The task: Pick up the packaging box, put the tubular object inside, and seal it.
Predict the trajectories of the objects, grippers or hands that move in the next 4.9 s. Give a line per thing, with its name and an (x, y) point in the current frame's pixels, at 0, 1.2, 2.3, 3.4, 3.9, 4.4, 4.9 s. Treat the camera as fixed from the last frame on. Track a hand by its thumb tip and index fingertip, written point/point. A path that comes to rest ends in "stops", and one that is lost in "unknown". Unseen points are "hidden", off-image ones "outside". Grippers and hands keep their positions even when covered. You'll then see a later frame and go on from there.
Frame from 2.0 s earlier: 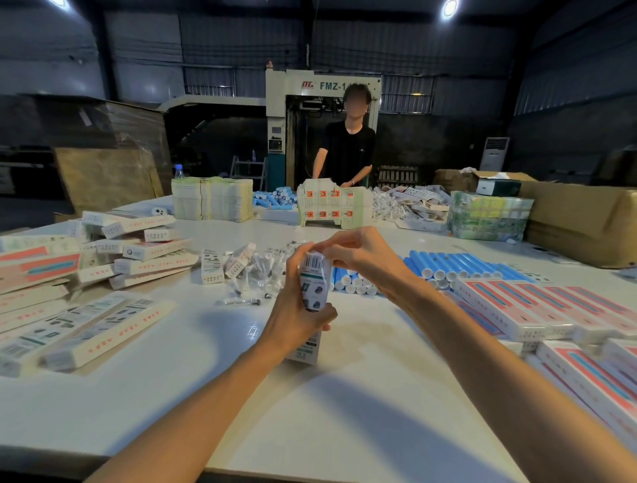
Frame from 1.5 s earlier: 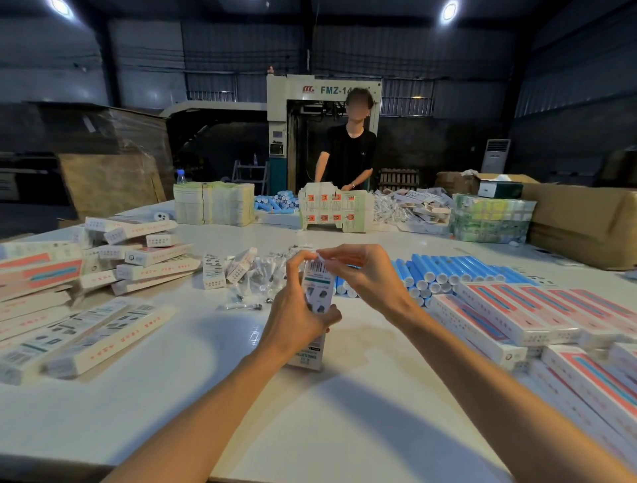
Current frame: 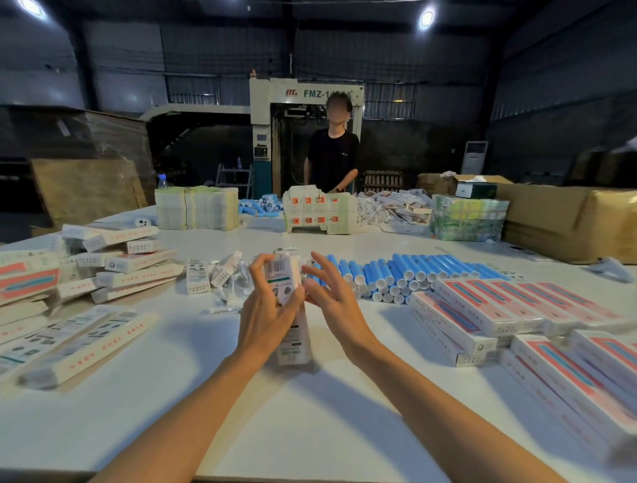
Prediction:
white and pink packaging box: (289, 309) (506, 272) (515, 286) stops
white and pink packaging box: (92, 348) (92, 348) (92, 348) (250, 285) (289, 284) (300, 283) (313, 289)
blue tubular handle: hidden hidden hidden hidden hidden (354, 223) (318, 213)
left hand: (302, 284)/(274, 260) (316, 320)/(328, 318) (247, 309)/(242, 291) (259, 261)/(242, 266) (281, 263)/(274, 268) (287, 274)/(288, 267) (310, 279)/(300, 268)
right hand: (306, 279)/(307, 257) (495, 272)/(510, 271) (319, 328)/(320, 335) (353, 259)/(356, 255) (355, 271)/(352, 270) (355, 226)/(350, 241) (306, 216)/(336, 175)

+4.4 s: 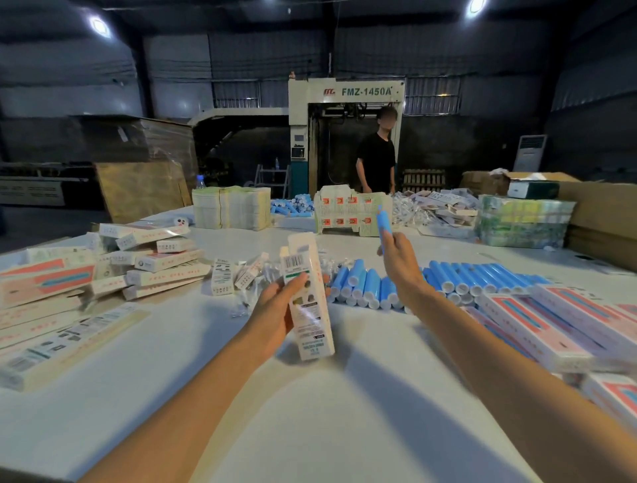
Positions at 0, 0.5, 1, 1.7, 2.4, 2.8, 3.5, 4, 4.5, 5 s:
white and pink packaging box: (308, 301) (316, 313) (303, 305) (273, 301) (300, 309) (308, 314) (330, 317) (367, 323) (364, 328) (349, 332)
blue tubular handle: (384, 227) (342, 215) hidden hidden hidden hidden hidden hidden hidden hidden
brush head in clear wrapper: hidden hidden hidden hidden (344, 215) (316, 240) hidden hidden hidden hidden
left hand: (307, 281)/(310, 273) (331, 290)/(321, 276) (314, 281)/(307, 269) (276, 274)/(274, 265) (312, 282)/(303, 273) (321, 285)/(312, 276) (342, 284)/(321, 245) (372, 289)/(361, 263) (370, 292)/(366, 267) (378, 305)/(352, 272)
right hand: (386, 230)/(380, 246) (329, 219)/(364, 172) (309, 250)/(306, 233) (307, 313)/(305, 307) (361, 207)/(355, 202) (309, 238)/(311, 223) (345, 279)/(348, 249) (378, 283)/(371, 266) (384, 263)/(383, 257) (377, 271)/(370, 272)

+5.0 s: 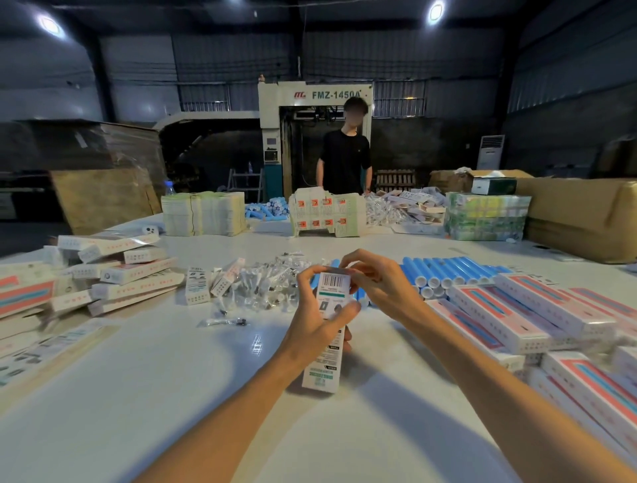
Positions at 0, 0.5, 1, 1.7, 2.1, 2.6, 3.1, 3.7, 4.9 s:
white and pink packaging box: (327, 331) (331, 331) (332, 330) (324, 331) (324, 321) (344, 321) (498, 303) (510, 310) (510, 310)
left hand: (355, 302)/(328, 272) (352, 317)/(330, 270) (351, 317)/(333, 260) (346, 312)/(328, 273) (329, 288)/(305, 265) (313, 279)/(308, 270) (347, 331)/(358, 326) (331, 332)/(349, 320) (106, 317)/(95, 304)
right hand: (352, 270)/(345, 270) (344, 271)/(344, 271) (345, 273)/(340, 274) (335, 276)/(334, 277) (330, 279)/(323, 274) (325, 296)/(316, 290) (480, 286)/(489, 278) (375, 287)/(371, 289) (328, 317)/(320, 327)

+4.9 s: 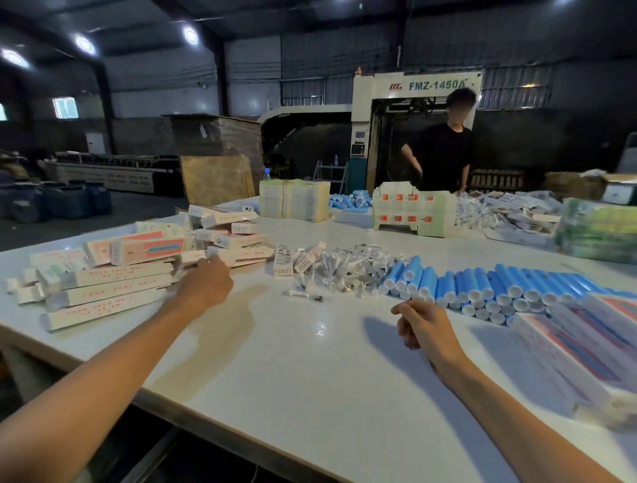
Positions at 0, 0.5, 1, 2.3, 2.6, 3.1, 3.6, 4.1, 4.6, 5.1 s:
white and pink packaging box: (187, 283) (369, 278) (366, 262) (393, 276) (380, 271) (331, 269) (330, 260) (355, 273) (416, 294) (420, 291)
blue tubular handle: hidden hidden hidden (427, 221) (411, 234) hidden hidden hidden hidden hidden
brush head in clear wrapper: hidden hidden hidden hidden hidden hidden hidden (431, 257) (482, 208) (420, 242)
left hand: (218, 272)/(211, 261) (392, 275)/(371, 271) (390, 278)/(388, 273) (402, 283)/(397, 274) (402, 283)/(397, 274) (344, 270)/(337, 270) (352, 266)/(343, 263) (376, 274)/(369, 273) (428, 299)/(417, 290) (429, 300)/(418, 289)
right hand: (403, 308)/(394, 316) (443, 289)/(438, 284) (471, 287)/(469, 279) (423, 214)/(437, 209) (403, 241)/(414, 199) (387, 270)/(374, 252) (349, 278)/(346, 262) (424, 257)/(431, 243) (488, 196)/(508, 184) (413, 239)/(420, 228)

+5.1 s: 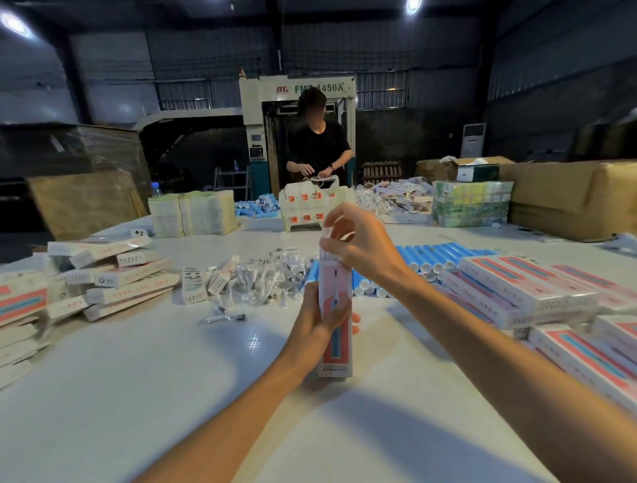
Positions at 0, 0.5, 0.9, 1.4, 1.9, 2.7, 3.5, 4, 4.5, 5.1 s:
white and pink packaging box: (335, 314) (332, 311) (331, 318) (329, 317) (329, 318) (323, 322) (321, 326) (318, 324) (318, 327) (332, 304)
left hand: (348, 295)/(337, 287) (343, 293)/(327, 271) (345, 296)/(326, 251) (348, 296)/(324, 258) (345, 297)/(325, 259) (348, 320)/(314, 261) (343, 316)/(315, 264) (349, 314)/(315, 261) (345, 312)/(317, 265) (322, 288)/(323, 279)
right hand: (323, 241)/(327, 229) (342, 277)/(344, 251) (343, 276)/(338, 259) (350, 239)/(346, 231) (338, 249)/(332, 247) (334, 256)/(329, 258) (330, 262)/(321, 264) (331, 272)/(327, 266) (331, 274)/(325, 267) (336, 325)/(337, 285)

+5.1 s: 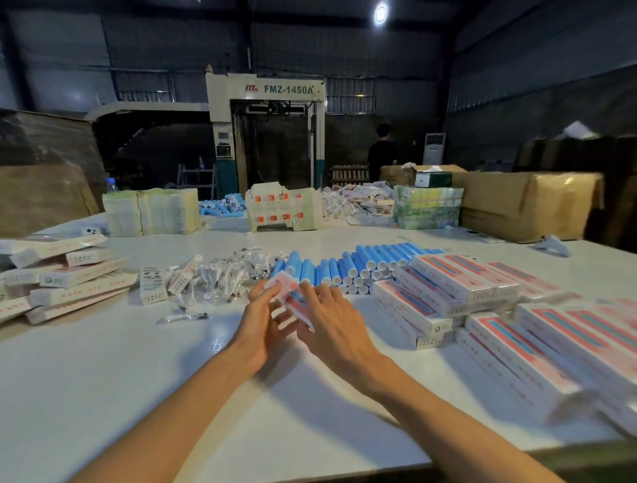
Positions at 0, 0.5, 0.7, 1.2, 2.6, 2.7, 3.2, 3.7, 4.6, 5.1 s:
white and pink packaging box: (293, 300) (457, 243) (465, 262) (471, 263) stops
white and pink packaging box: (152, 285) (152, 285) (152, 285) (152, 285) (168, 251) (191, 248) (261, 293) (252, 293) (264, 301) (263, 300)
blue tubular handle: hidden hidden hidden hidden hidden hidden hidden hidden (320, 200) (285, 219)
left hand: (284, 285)/(285, 276) (313, 328)/(324, 316) (312, 331)/(326, 324) (302, 324)/(316, 322) (163, 252)/(151, 261) (198, 250)/(189, 257) (289, 302)/(274, 289) (257, 280)/(268, 288) (276, 292)/(275, 289) (273, 287)/(275, 283)
right hand: (296, 319)/(298, 281) (451, 247)/(466, 241) (458, 269)/(466, 256) (353, 250)/(350, 246) (274, 309)/(269, 316) (273, 309)/(268, 317) (325, 262)/(325, 257) (350, 273)/(347, 259) (317, 203)/(311, 202) (277, 220)/(291, 182)

